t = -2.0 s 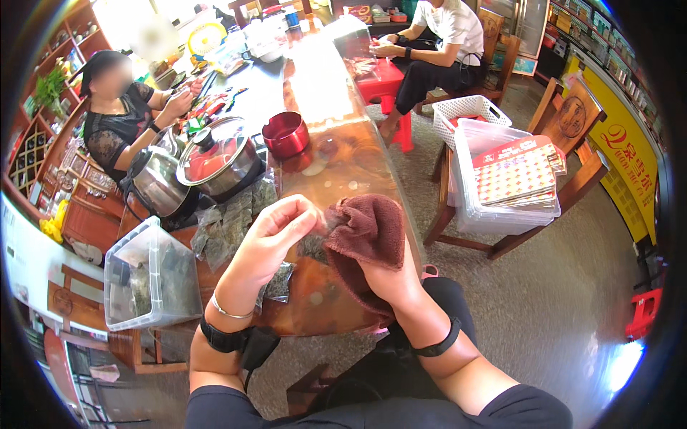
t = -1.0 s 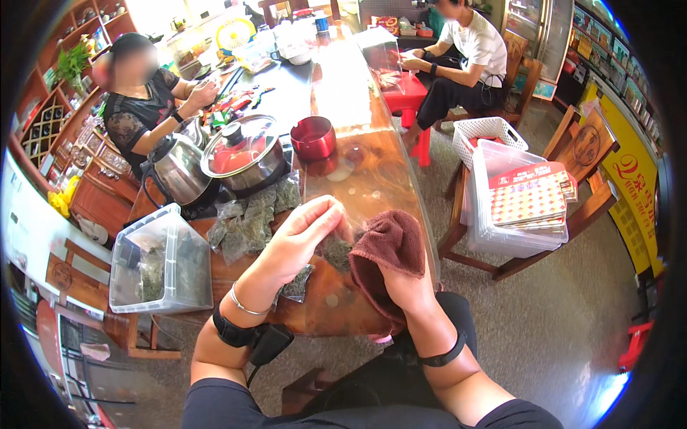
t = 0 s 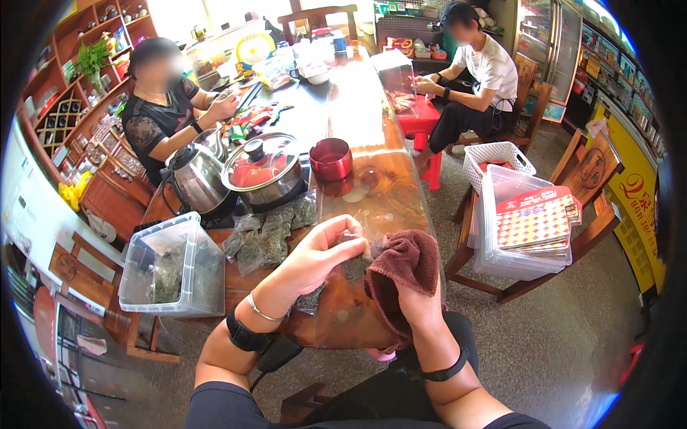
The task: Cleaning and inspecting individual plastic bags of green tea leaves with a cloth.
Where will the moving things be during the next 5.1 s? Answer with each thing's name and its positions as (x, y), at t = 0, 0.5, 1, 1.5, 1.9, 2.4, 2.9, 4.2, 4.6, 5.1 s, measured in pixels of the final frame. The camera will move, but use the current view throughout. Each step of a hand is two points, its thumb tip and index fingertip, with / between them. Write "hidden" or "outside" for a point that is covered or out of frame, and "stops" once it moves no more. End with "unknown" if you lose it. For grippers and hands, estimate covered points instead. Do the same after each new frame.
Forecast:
brown cloth: (401, 270) (406, 265) (406, 262) (401, 271) (404, 269) (413, 262) (409, 269) (391, 268) (410, 267) (419, 265)
small clear bag of tea leaves: (357, 257) (355, 252) (358, 258) (360, 252) (363, 241) (368, 257) (367, 260) (349, 233) (364, 247) (378, 250)
left hand: (362, 242)/(359, 238) (360, 238)/(356, 227) (369, 257)/(368, 231) (376, 272)/(377, 223) (369, 250)/(365, 218) (372, 259)/(374, 217) (375, 286)/(379, 217) (351, 247)/(355, 227) (358, 253)/(366, 239) (370, 259)/(380, 245)
right hand: (383, 256)/(391, 238) (401, 249)/(400, 231) (397, 257)/(397, 238) (382, 259)/(390, 241) (384, 259)/(390, 242) (405, 247)/(403, 231) (390, 253)/(393, 244) (373, 266)/(379, 245) (392, 267)/(396, 241) (412, 246)/(413, 225)

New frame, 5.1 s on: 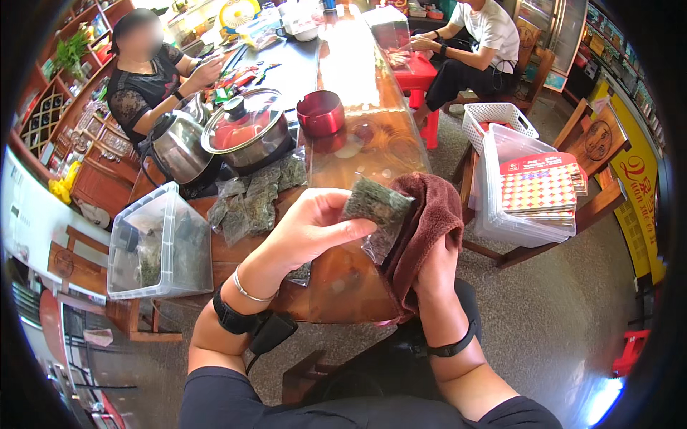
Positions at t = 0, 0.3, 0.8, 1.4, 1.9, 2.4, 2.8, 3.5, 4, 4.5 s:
brown cloth: (424, 228) (429, 230) (399, 224) (398, 222) (398, 218) (401, 225) (383, 224) (378, 228) stops
small clear bag of tea leaves: (378, 212) (386, 215) (297, 183) hidden hidden hidden hidden hidden hidden hidden
left hand: (368, 222)/(379, 206) (377, 223)/(381, 217) (265, 175)/(279, 191) (115, 217)/(105, 204) (156, 235)/(158, 219) (251, 369)/(258, 370) (297, 410)/(307, 412) (305, 375)/(316, 374) (308, 364)/(318, 362) (309, 369)/(321, 366)
right hand: (416, 207)/(415, 184) (422, 206)/(426, 186) (396, 200)/(397, 184) (395, 195)/(392, 185) (398, 199)/(398, 183) (393, 204)/(392, 193) (371, 217)/(374, 203) (366, 223)/(374, 206) stops

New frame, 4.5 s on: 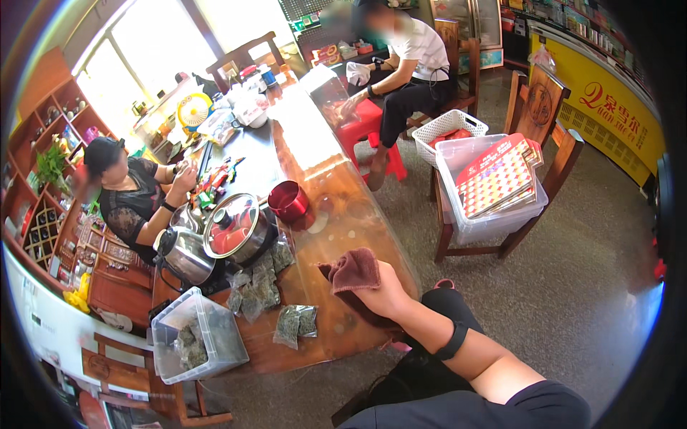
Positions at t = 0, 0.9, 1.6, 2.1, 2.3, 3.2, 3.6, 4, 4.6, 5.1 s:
brown cloth: (354, 277) (356, 276) (358, 276) (358, 275) (362, 277) (364, 275) (362, 270) (357, 270) (368, 269) (380, 262)
small clear bag of tea leaves: (289, 326) (289, 326) (289, 326) (289, 326) (289, 326) (289, 326) (289, 326) (296, 314) (308, 295) (315, 246)
left hand: (345, 401)/(357, 397) (351, 402)/(361, 397) (349, 405)/(360, 398) (348, 414)/(360, 406) (348, 420)/(361, 411) (350, 428)/(361, 426) (276, 362)/(275, 347) (301, 325)/(279, 295) (304, 299)/(306, 284) (313, 247)/(311, 233)
right hand: (343, 278)/(346, 262) (348, 277)/(348, 263) (350, 276)/(349, 262) (353, 275)/(351, 261) (356, 274)/(353, 259) (356, 269)/(353, 259) (358, 259)/(354, 250) (349, 265)/(346, 254) (362, 266)/(353, 253) (383, 230)/(362, 230)

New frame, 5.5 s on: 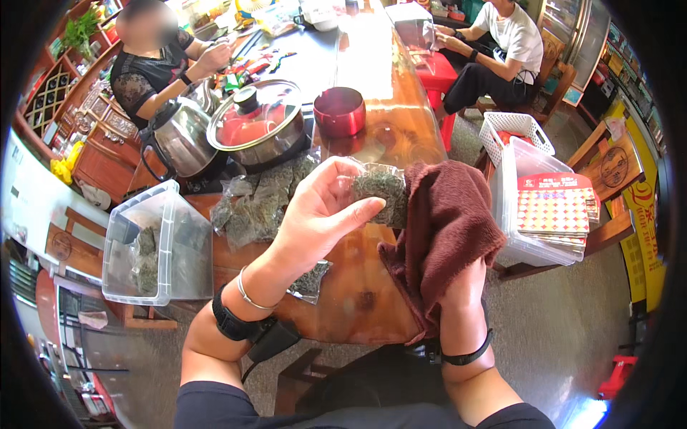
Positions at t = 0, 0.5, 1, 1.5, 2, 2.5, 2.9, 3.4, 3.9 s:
brown cloth: (442, 234) (422, 245) (436, 238) (421, 240) (426, 240) (443, 235) (430, 250) (426, 255) (423, 253)
small clear bag of tea leaves: (378, 195) (373, 234) (389, 224) (377, 243) (380, 232) (390, 246) (386, 256) (388, 267) (384, 265)
left hand: (378, 203)/(371, 173) (378, 203)/(384, 197) (365, 186)/(367, 190) (389, 212)/(385, 210) (382, 202)/(383, 207) (390, 214)/(388, 217) (399, 229)/(399, 226) (401, 241)/(402, 237) (399, 239)/(398, 238)
right hand: (428, 219)/(435, 190) (395, 244)/(413, 202) (420, 222)/(430, 194) (403, 232)/(413, 199) (414, 224)/(420, 199) (428, 225)/(432, 194) (420, 225)/(418, 211) (418, 224)/(417, 218) (415, 229)/(418, 213)

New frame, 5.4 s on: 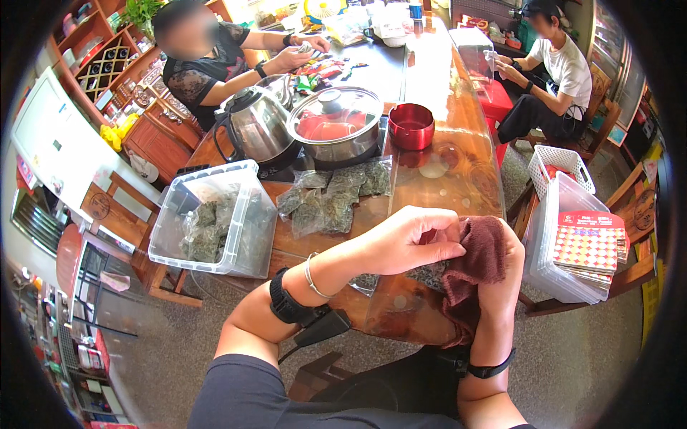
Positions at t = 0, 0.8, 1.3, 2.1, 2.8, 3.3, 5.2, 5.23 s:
brown cloth: (472, 264) (487, 252) (489, 249) (468, 249) (458, 239) (452, 283) (440, 244) (440, 244)
small clear bag of tea leaves: (432, 270) (458, 213) (456, 225) (448, 206) (439, 192) (455, 242) hidden hidden
left hand: (457, 252)/(446, 248) (444, 202)/(436, 202) (441, 209)/(434, 210) (428, 196)/(425, 194) (415, 175)/(415, 178) (431, 214)/(430, 213) unknown
right hand: (470, 237)/(470, 225) (484, 239)/(504, 198) (484, 233)/(498, 207) (467, 236)/(488, 207) (454, 236)/(471, 219) (448, 235)/(461, 216) (441, 232)/(456, 217) (441, 233)/(457, 219)

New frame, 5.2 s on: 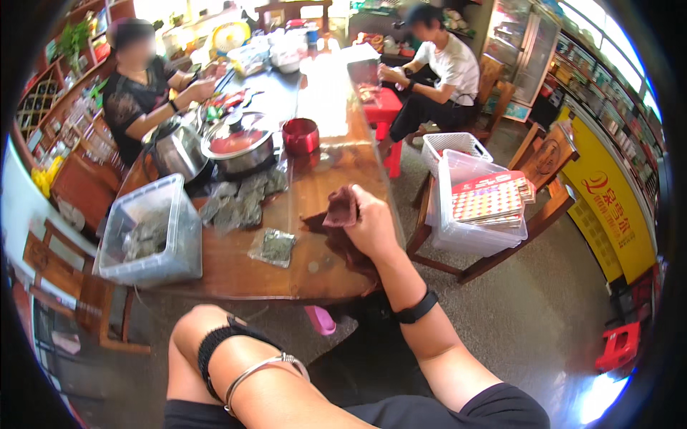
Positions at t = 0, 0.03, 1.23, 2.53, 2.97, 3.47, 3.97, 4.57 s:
brown cloth: (340, 220) (341, 220) (345, 221) (352, 239) (338, 233) (372, 209) (377, 219) (372, 208)
small clear bag of tea leaves: (276, 179) (276, 179) (277, 182) (298, 210) (298, 206) (300, 182) (304, 191) (311, 173)
right hand: (337, 208)/(348, 196) (338, 209)/(349, 197) (341, 213)/(352, 199) (369, 183)/(380, 157) (330, 237)/(347, 207) (406, 170)/(379, 165) (405, 194)/(379, 177) (392, 258)/(369, 193)

